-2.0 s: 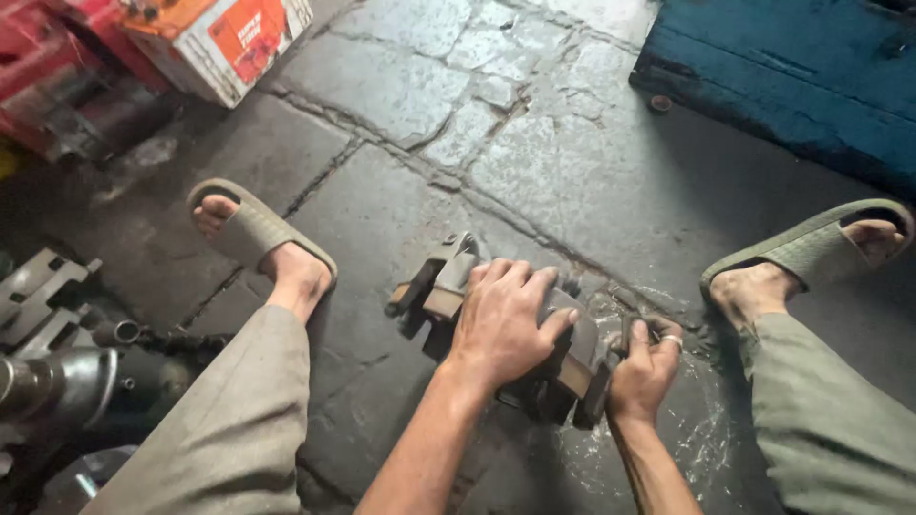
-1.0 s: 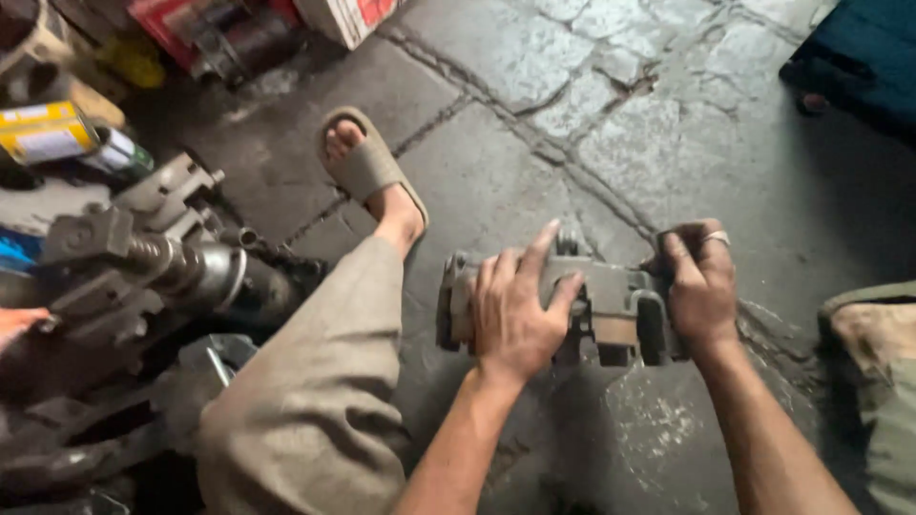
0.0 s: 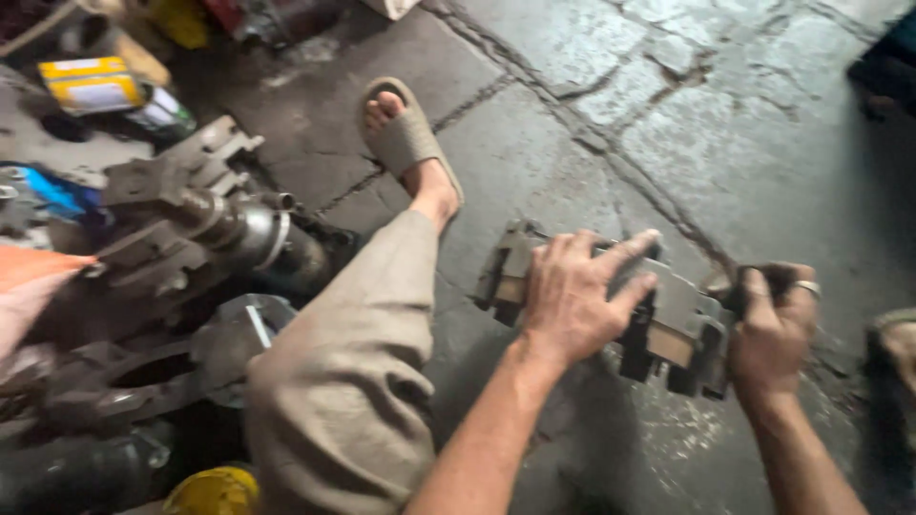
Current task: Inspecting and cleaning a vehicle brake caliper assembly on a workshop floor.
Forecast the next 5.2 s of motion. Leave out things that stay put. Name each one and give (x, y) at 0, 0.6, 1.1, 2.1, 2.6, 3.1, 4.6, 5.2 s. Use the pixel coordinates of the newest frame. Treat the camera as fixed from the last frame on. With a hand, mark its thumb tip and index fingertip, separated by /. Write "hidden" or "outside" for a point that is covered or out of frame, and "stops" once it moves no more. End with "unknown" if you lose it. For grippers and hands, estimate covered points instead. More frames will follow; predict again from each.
grey metal brake caliper: (607, 308) (603, 316) (601, 309) (624, 291) (613, 296) (611, 298) (606, 299) (620, 296)
left hand: (652, 282)/(653, 234) (654, 288)/(653, 238) (647, 287)/(647, 239) (657, 275)/(660, 230) (653, 278)/(656, 231) (666, 295)/(664, 239) (653, 367)/(672, 261) (655, 370)/(677, 262)

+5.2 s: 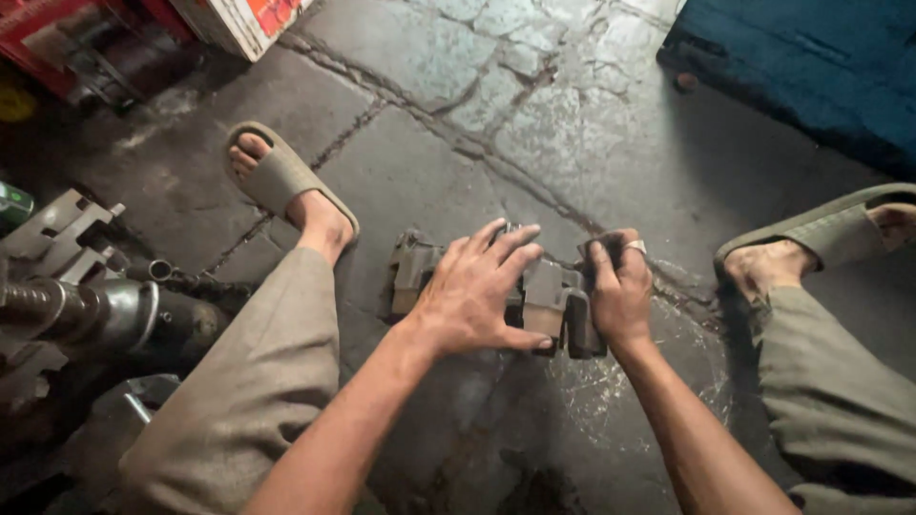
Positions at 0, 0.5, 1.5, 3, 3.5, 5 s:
folded piece of sandpaper: (601, 249) (595, 251) (566, 290) (570, 283) (565, 287) (573, 337)
left hand: (541, 347)/(535, 247) (539, 343)/(534, 247) (529, 334)/(529, 244) (523, 346)/(532, 262) (524, 335)/(529, 228) (505, 255)/(503, 228)
right hand: (597, 244)/(600, 245) (592, 245)/(594, 248) (540, 275)/(558, 290) (552, 271)/(559, 280) (550, 273)/(559, 286) (569, 321)/(569, 334)

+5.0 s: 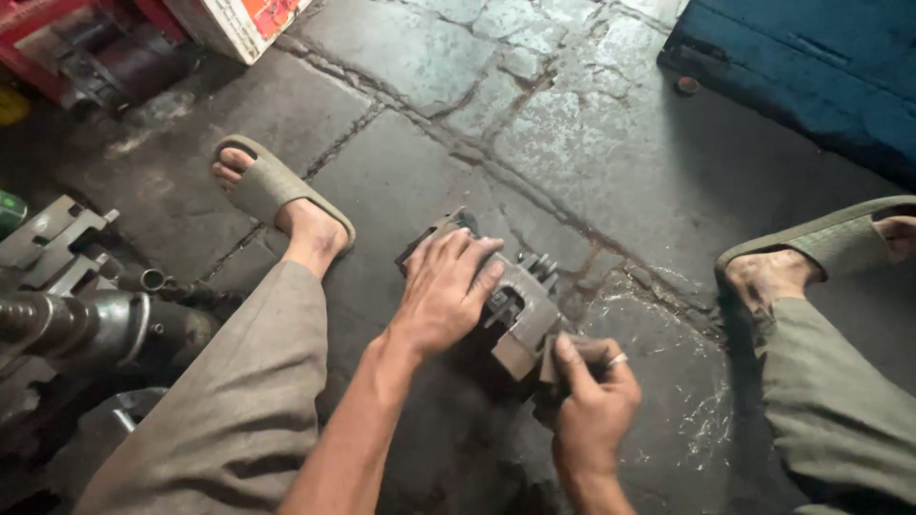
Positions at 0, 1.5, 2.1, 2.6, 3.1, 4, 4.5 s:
grey metal brake caliper: (490, 303) (483, 317) (477, 310) (470, 308) stops
folded piece of sandpaper: (567, 358) (582, 296) (582, 289) (552, 301) (556, 305) (564, 306) (567, 307)
left hand: (498, 271)/(498, 242) (490, 303)/(487, 246) (547, 360)/(515, 260) (534, 351)/(524, 266) (529, 343)/(524, 266) (523, 351)/(526, 272) (529, 350)/(525, 278)
right hand: (563, 341)/(564, 354) (594, 271)/(603, 296) (594, 264)/(601, 285) (540, 285)/(543, 295) (536, 284)/(548, 299) (544, 284)/(559, 301) (544, 290)/(557, 309)

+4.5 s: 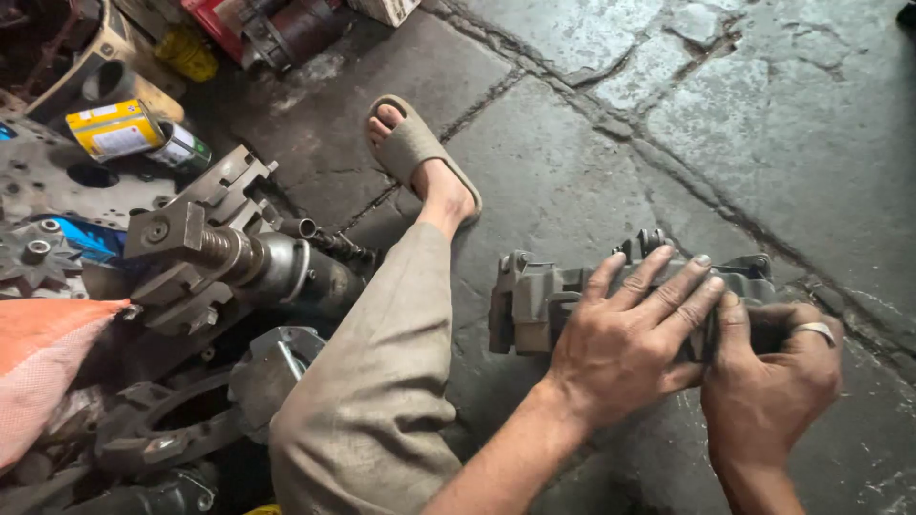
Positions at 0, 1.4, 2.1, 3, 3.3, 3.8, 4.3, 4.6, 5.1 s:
grey metal brake caliper: (630, 303) (631, 305) (642, 308) (639, 306) (634, 303) (641, 319) (638, 330) (624, 319) (634, 318)
left hand: (699, 371)/(713, 283) (704, 377)/(715, 264) (699, 360)/(723, 274) (699, 358)/(719, 273) (697, 359)/(716, 274) (709, 373)/(733, 283) (704, 364)/(735, 277) (694, 365)/(726, 283) (709, 370)/(731, 284)
right hand: (728, 300)/(743, 326) (727, 301)/(741, 331) (735, 289)/(750, 314) (732, 287)/(746, 315) (729, 289)/(749, 314) (741, 295)/(758, 320) (730, 289)/(750, 307) (729, 297)/(744, 320) (736, 301)/(750, 323)

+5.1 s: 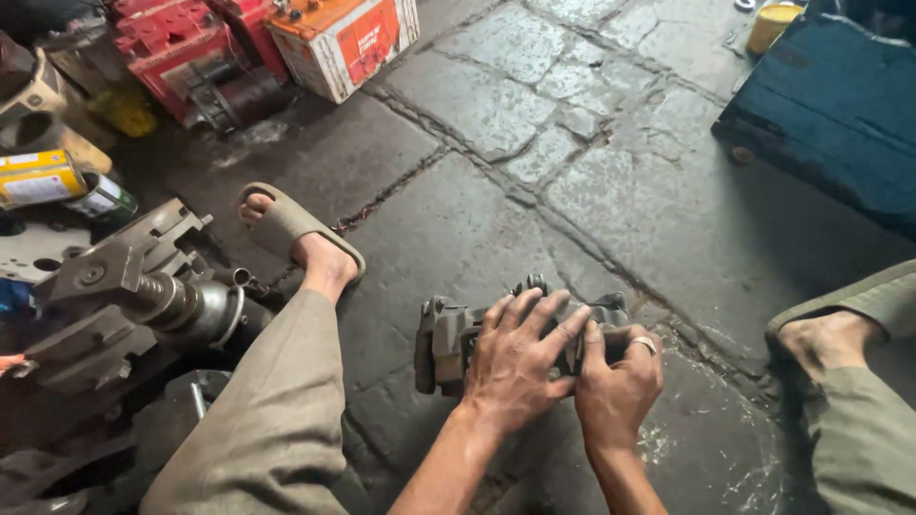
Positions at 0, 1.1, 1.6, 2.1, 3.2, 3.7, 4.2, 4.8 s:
folded piece of sandpaper: (610, 343) (608, 341) (633, 344) (674, 382) (631, 354) (619, 350) (633, 352) (627, 358)
left hand: (578, 378)/(583, 308) (577, 373)/(586, 303) (582, 389)/(582, 303) (607, 420)/(620, 345) (575, 403)/(584, 326) (571, 397)/(583, 321) (579, 390)/(589, 323) (585, 396)/(591, 323)
right hand: (592, 323)/(604, 340) (592, 323)/(602, 340) (621, 322)/(621, 337) (645, 359)/(650, 370) (613, 339)/(619, 345) (602, 337)/(607, 347) (609, 337)/(617, 344) (610, 342)/(624, 347)

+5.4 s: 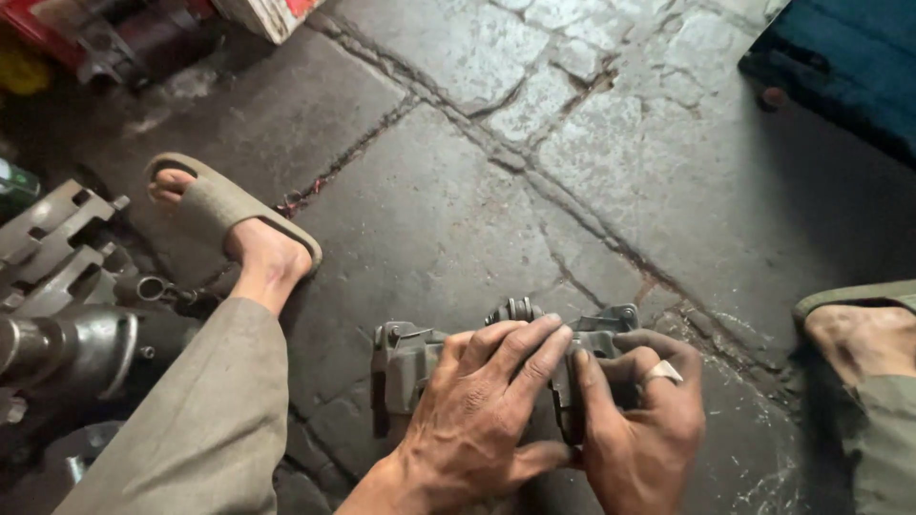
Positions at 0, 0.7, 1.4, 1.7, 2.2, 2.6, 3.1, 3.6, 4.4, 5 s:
grey metal brake caliper: (504, 375) (501, 365) (505, 371) (506, 377) (500, 386) (499, 380) (500, 379) (494, 364) (497, 353) (519, 398)
folded piece of sandpaper: (613, 381) (616, 368) (622, 376) (617, 376) (613, 387) (617, 386) (633, 418) (617, 395) (602, 342) (608, 418)
left hand: (562, 457)/(561, 330) (559, 449)/(566, 316) (564, 455)/(571, 322) (560, 459)/(571, 326) (566, 465)/(567, 333) (559, 465)/(562, 320) (558, 471)/(567, 329) (549, 447)/(553, 304) (542, 443)/(553, 298) (504, 348)/(498, 272)
right hand: (590, 367)/(601, 377) (585, 348)/(605, 355) (604, 350)/(623, 359) (589, 357)/(601, 359) (583, 381)/(601, 381) (582, 392)/(571, 375) (614, 403)/(604, 379) (587, 375)/(602, 370) (583, 319)/(604, 324) (628, 407)/(625, 412)

